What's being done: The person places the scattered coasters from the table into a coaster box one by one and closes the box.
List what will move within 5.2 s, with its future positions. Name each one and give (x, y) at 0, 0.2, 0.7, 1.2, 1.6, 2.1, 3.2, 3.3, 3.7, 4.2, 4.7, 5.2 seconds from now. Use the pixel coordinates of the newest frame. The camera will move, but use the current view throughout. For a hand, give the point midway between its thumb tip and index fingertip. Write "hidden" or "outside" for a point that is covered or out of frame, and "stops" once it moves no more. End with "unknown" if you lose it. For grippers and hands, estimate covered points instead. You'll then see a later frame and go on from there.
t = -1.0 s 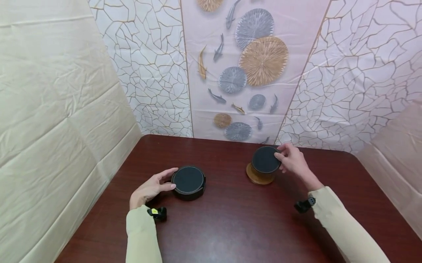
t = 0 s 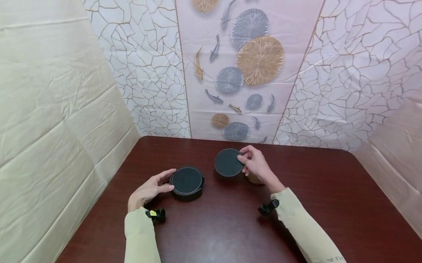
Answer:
black round coaster: (229, 162) (222, 165) (202, 170) (188, 176) (186, 179) stops
right hand: (242, 154) (234, 157) (215, 161) (202, 167) (200, 170) (200, 172) (240, 169) (245, 169) (263, 167) (272, 169) stops

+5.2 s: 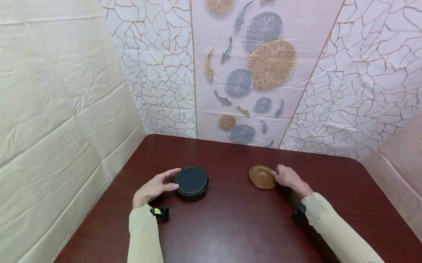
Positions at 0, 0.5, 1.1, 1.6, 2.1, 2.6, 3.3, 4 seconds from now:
brown round coaster: (263, 177) (263, 177) (260, 176) (259, 173) (254, 169) (242, 164) (220, 167) (199, 174)
right hand: (277, 174) (274, 172) (270, 171) (266, 163) (262, 158) (252, 153) (231, 157) (210, 164)

